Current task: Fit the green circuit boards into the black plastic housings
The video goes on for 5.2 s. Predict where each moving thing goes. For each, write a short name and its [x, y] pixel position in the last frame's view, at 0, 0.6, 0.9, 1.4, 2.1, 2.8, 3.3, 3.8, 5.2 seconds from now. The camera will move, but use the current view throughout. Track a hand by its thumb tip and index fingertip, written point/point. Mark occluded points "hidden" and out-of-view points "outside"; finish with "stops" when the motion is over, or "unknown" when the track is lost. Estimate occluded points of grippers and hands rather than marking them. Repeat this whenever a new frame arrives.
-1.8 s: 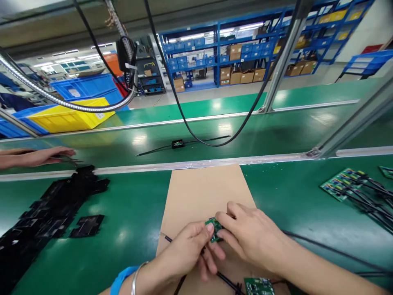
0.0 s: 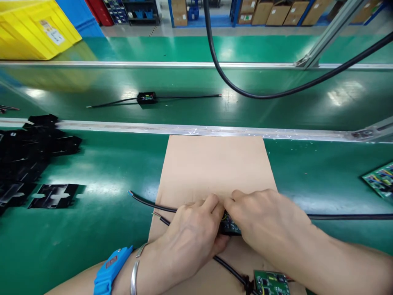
green circuit board with cables: [229, 223] [232, 222] [231, 220] [236, 223] [237, 222] [237, 220] [235, 220] [232, 219] [242, 219]
black plastic housing: [230, 225] [233, 225] [232, 223] [236, 223] [237, 222] [237, 221] [235, 220] [233, 220] [242, 220]
left hand: [219, 233]/[219, 220] [219, 230]/[225, 211] [218, 231]/[226, 204] [209, 220]/[219, 220] [215, 216]/[215, 222] [215, 213]/[224, 213] [213, 215]/[221, 213] [216, 216]/[223, 217] [223, 234]/[244, 228]
right hand: [246, 213]/[237, 215] [247, 209]/[236, 207] [246, 209]/[237, 207] [240, 222]/[231, 218] [239, 225]/[241, 224] [240, 220]/[236, 222] [242, 227]/[242, 229] [238, 228]/[230, 220] [278, 230]/[277, 241]

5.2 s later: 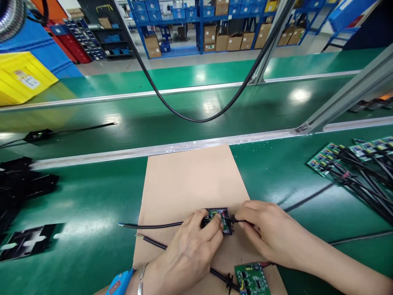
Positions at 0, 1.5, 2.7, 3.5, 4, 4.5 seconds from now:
green circuit board with cables: [218, 220] [223, 223] [203, 234] [210, 257] [197, 167] [101, 112]
black plastic housing: [218, 222] [223, 224] [204, 235] [210, 258] [197, 168] [102, 114]
left hand: [203, 239]/[222, 229] [212, 230]/[224, 217] [194, 228]/[202, 215] [194, 228]/[199, 218] [168, 168]/[172, 169] [17, 235]/[20, 223]
right hand: [246, 223]/[246, 232] [241, 221]/[233, 216] [211, 244]/[202, 226] [223, 232]/[215, 233] [240, 154]/[238, 155] [176, 168]/[173, 162]

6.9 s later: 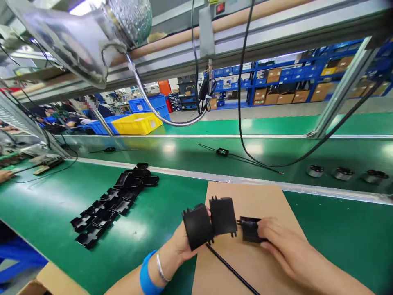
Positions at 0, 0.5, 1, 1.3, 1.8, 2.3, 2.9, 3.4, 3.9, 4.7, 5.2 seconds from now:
green circuit board with cables: outside outside outside outside outside outside [291, 285] [293, 284] [282, 277] [277, 272] [283, 273]
black plastic housing: [252, 230] [259, 233] [266, 236] [270, 238] [263, 236] [265, 237] [265, 237] [271, 264] [276, 286] stops
black plastic housing: hidden [247, 225] [258, 243] [247, 230] [258, 211] [257, 216] stops
black plastic housing: hidden hidden hidden [222, 240] [253, 192] [255, 199] stops
right hand: [262, 239]/[259, 242] [268, 242]/[258, 237] [257, 215]/[253, 224] [285, 250]/[276, 236] [289, 255]/[273, 246] outside [300, 288]/[285, 281] [303, 288]/[294, 288] [286, 272]/[290, 280] [291, 284]/[284, 288] [284, 279]/[286, 289]

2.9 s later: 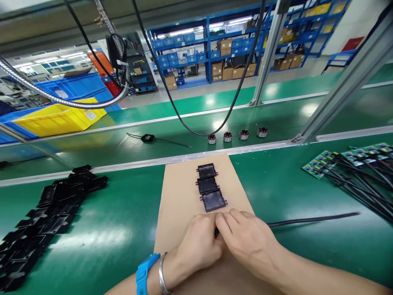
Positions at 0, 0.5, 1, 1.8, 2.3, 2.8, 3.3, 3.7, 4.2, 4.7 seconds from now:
black plastic housing: [213, 201] [218, 219] [222, 233] [221, 233] [221, 233] [221, 233] [219, 234] [219, 234] [216, 235] [225, 231]
left hand: [218, 233]/[223, 236] [218, 240]/[217, 234] [220, 250]/[213, 219] [205, 239]/[211, 225] [210, 228]/[208, 243] [205, 231]/[209, 237] [202, 229]/[205, 236] [199, 233]/[205, 235] [196, 238]/[207, 243] [214, 244]/[227, 235]
right hand: [232, 228]/[222, 228] [235, 227]/[230, 229] [226, 220]/[229, 224] [230, 227]/[226, 232] [225, 226]/[226, 232] [225, 225]/[227, 232] [227, 225]/[227, 231] [225, 227]/[223, 231] [215, 242]/[213, 231] [245, 223]/[239, 219]

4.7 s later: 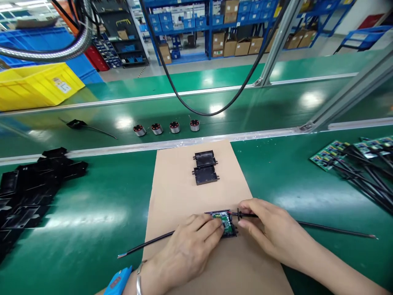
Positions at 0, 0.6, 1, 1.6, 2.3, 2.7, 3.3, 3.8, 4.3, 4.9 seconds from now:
green circuit board with cables: [223, 223] [215, 214] [212, 214] [215, 213] [217, 210] [213, 220] [211, 230] [219, 106] [202, 109] [158, 108]
black plastic housing: [223, 225] [215, 215] [212, 216] [215, 215] [218, 213] [213, 221] [212, 230] [218, 108] [202, 110] [159, 110]
left hand: [212, 241]/[227, 231] [212, 241]/[222, 232] [213, 241]/[222, 234] [215, 245]/[226, 225] [221, 245]/[229, 223] [194, 221]/[202, 206] [187, 234]/[191, 229] [186, 118]/[185, 120] [192, 121]/[193, 121] [351, 182]/[377, 166]
right hand: [248, 219]/[240, 214] [243, 218]/[249, 229] [246, 218]/[243, 232] [238, 221]/[239, 230] [240, 218]/[233, 221] [240, 226]/[226, 218] [231, 244]/[217, 218] [255, 151]/[252, 151] outside outside

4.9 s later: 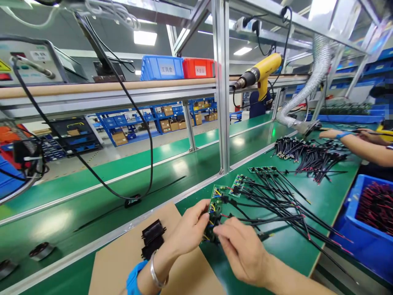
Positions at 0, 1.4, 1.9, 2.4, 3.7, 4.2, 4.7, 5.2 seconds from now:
black plastic housing: [154, 248] [154, 248] [154, 248] [154, 248] [159, 267] [157, 271] [157, 271] [154, 287]
strip of green circuit boards with cables: [214, 213] [164, 238] outside outside outside stops
green circuit board with cables: [217, 193] [161, 231] [179, 275] [192, 287] [193, 260] [167, 271] [149, 263] [153, 282]
left hand: [212, 214]/[219, 200] [157, 271]/[161, 252] outside outside [154, 285]/[160, 283] [162, 280]/[165, 281] [150, 262]/[153, 290] outside
right hand: [229, 238]/[217, 231] [210, 225]/[209, 225] [187, 279]/[189, 272] outside/[194, 291] [194, 263]/[208, 264] [176, 265]/[181, 270] [164, 266]/[156, 266] [166, 274]/[161, 282]

